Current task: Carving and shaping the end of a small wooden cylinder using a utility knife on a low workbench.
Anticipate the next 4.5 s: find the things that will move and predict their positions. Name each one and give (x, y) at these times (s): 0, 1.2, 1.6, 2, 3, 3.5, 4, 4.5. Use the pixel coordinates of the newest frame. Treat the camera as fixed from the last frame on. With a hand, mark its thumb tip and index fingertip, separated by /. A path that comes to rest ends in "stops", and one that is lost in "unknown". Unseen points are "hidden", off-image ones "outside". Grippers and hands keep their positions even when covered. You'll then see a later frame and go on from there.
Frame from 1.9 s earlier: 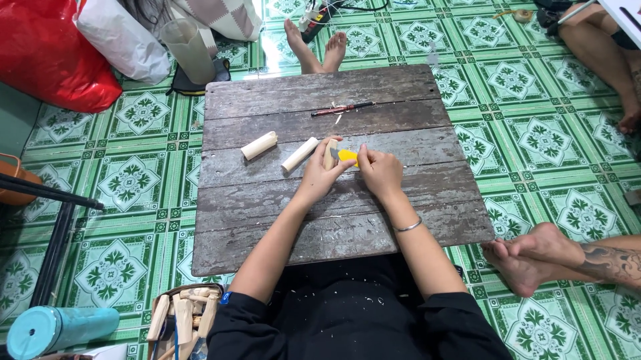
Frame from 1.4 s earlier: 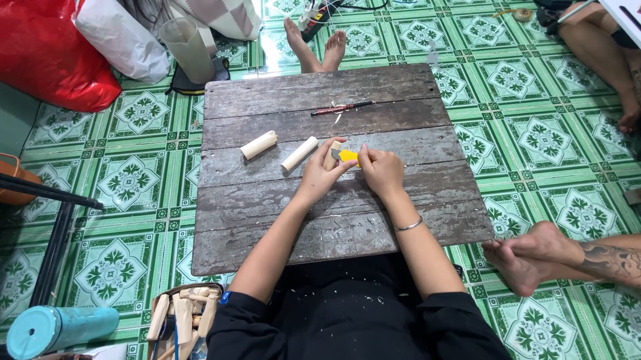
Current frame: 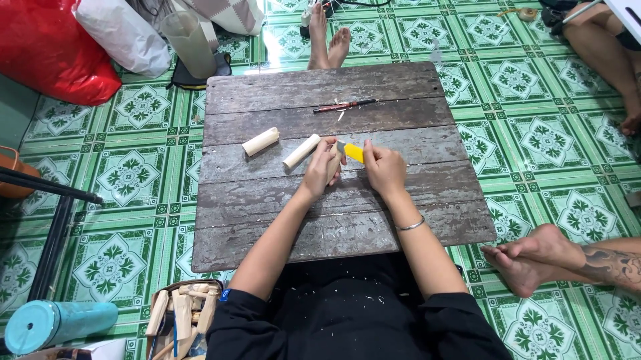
yellow utility knife: (358, 154) (356, 155) (357, 155) (361, 148) (371, 146) (365, 150) (356, 155) (357, 156)
left hand: (330, 150)/(340, 140) (358, 163)/(347, 143) (359, 162)/(348, 146) (361, 159)/(343, 151) (315, 152)/(324, 155) (338, 154)/(340, 139) (358, 161)/(347, 146) (359, 163)/(346, 150)
right hand: (366, 141)/(370, 168) (368, 143)/(371, 171) (368, 144)/(371, 171) (374, 140)/(371, 165) (384, 136)/(377, 162) (376, 136)/(372, 165) (369, 142)/(369, 170) (369, 144)/(370, 171)

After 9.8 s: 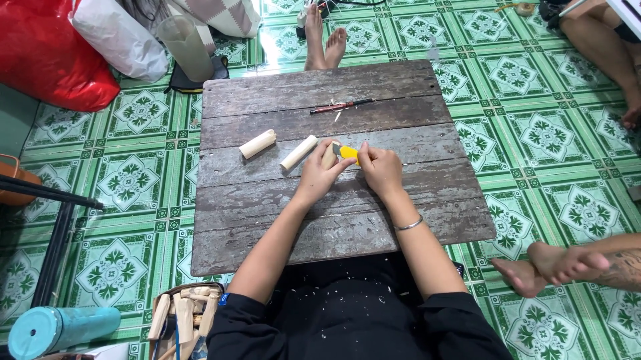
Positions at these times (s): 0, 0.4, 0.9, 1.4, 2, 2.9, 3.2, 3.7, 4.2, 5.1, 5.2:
left hand: (356, 162)/(342, 148) (344, 156)/(329, 144) (337, 154)/(328, 147) (338, 153)/(330, 146) (339, 153)/(331, 146) (339, 153)/(332, 145) (338, 152)/(330, 145) (340, 153)/(331, 143) (339, 150)/(334, 137) (346, 160)/(338, 138) (347, 160)/(339, 142)
right hand: (363, 143)/(366, 169) (375, 139)/(373, 141) (475, 285)/(491, 273) (428, 281)/(452, 266) (427, 281)/(458, 266) (431, 284)/(466, 286) (433, 283)/(466, 284) (434, 277)/(470, 280) (495, 234)/(506, 228) (354, 145)/(359, 165) (356, 144)/(360, 164)

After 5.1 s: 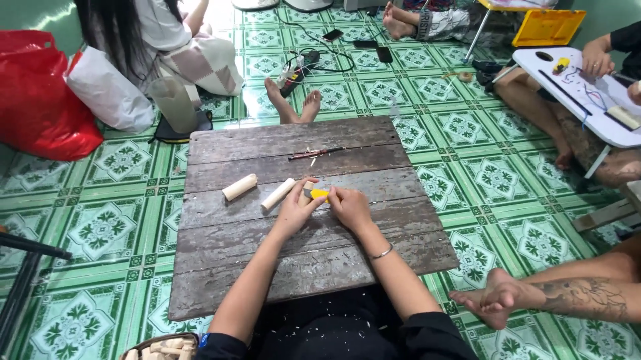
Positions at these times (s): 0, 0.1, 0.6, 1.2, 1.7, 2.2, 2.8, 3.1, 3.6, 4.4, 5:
yellow utility knife: (324, 195) (324, 194) (325, 196) (327, 194) (330, 193) (329, 196) (338, 187) (330, 197) (331, 190) (330, 197) (328, 197)
right hand: (332, 187)/(337, 205) (334, 187)/(337, 205) (334, 188)/(337, 209) (337, 187)/(343, 208) (339, 185)/(345, 208) (339, 187)/(346, 208) (348, 179)/(350, 204) (339, 185)/(347, 209) (343, 182)/(346, 205) (341, 186)/(346, 210) (339, 186)/(345, 210)

